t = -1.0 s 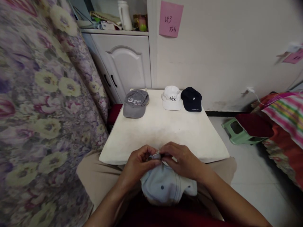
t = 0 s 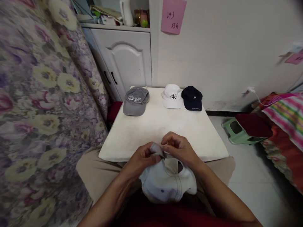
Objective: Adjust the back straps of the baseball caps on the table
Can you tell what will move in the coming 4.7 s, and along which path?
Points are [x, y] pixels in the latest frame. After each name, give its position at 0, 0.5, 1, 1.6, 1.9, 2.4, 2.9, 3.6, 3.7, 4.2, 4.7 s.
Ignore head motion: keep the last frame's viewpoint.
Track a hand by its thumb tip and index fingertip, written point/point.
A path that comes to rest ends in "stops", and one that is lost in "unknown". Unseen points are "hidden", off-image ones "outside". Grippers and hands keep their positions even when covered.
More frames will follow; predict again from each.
light blue baseball cap: [167, 180] [167, 180] [168, 176] [154, 145] [158, 144] [140, 75] [133, 95] [133, 98] stops
left hand: [162, 158]/[162, 152] [157, 158]/[158, 149] [148, 196]/[157, 169] [139, 131]/[140, 124] [141, 154]/[147, 145] [128, 84]/[127, 77] [121, 101]/[123, 100] unknown
right hand: [163, 148]/[165, 146] [168, 150]/[169, 151] [186, 139]/[187, 141] [181, 147]/[169, 142] [173, 147]/[167, 138] [167, 145]/[166, 146] stops

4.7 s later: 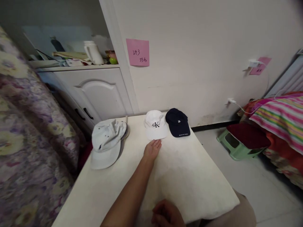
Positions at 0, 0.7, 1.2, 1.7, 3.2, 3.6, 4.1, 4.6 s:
white CK baseball cap: [156, 124] [157, 152] [162, 214] outside outside outside outside outside
left hand: [153, 137]/[155, 136] [147, 180]/[145, 171] outside outside outside outside outside outside
right hand: [155, 216]/[154, 213] [181, 188]/[169, 182] [192, 195]/[185, 182] outside/[183, 219] outside outside outside outside

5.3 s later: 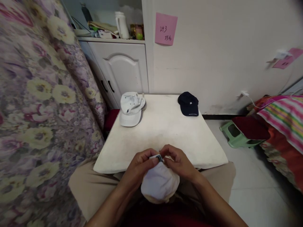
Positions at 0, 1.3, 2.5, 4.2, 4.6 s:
white CK baseball cap: [160, 180] [160, 176] [172, 163] [128, 107] [129, 107]
left hand: [159, 159]/[159, 161] [150, 153]/[150, 153] [157, 174]/[161, 161] [128, 115]/[113, 110] [134, 124]/[121, 116]
right hand: [162, 160]/[160, 158] [173, 142]/[166, 142] unknown

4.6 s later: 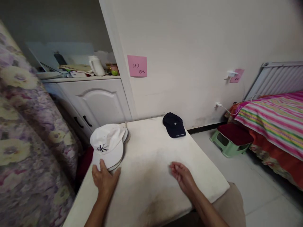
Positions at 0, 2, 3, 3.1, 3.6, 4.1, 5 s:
navy baseball cap: [174, 125] outside outside outside outside outside outside
left hand: [118, 165]/[100, 160] outside/[143, 212] outside outside outside outside outside
right hand: [175, 166]/[174, 164] outside/[187, 225] [188, 197]/[184, 187] outside/[170, 216] [168, 226]/outside [176, 209]/[177, 218] [185, 187]/[176, 188]

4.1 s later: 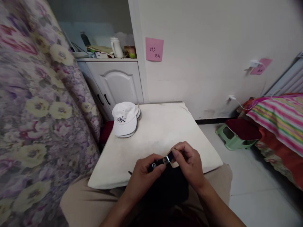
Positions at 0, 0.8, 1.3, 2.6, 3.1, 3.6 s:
navy baseball cap: [165, 185] [157, 183] [155, 175] [122, 84] [122, 117] [122, 118]
left hand: [165, 164]/[166, 166] [150, 158]/[151, 158] [139, 148]/[141, 147] [112, 100]/[109, 95] [112, 129]/[112, 124] [114, 124]/[106, 121]
right hand: [174, 151]/[174, 156] [183, 146]/[175, 148] [176, 169]/[169, 158] [174, 155]/[171, 157] [172, 156]/[171, 157] [171, 157]/[170, 158]

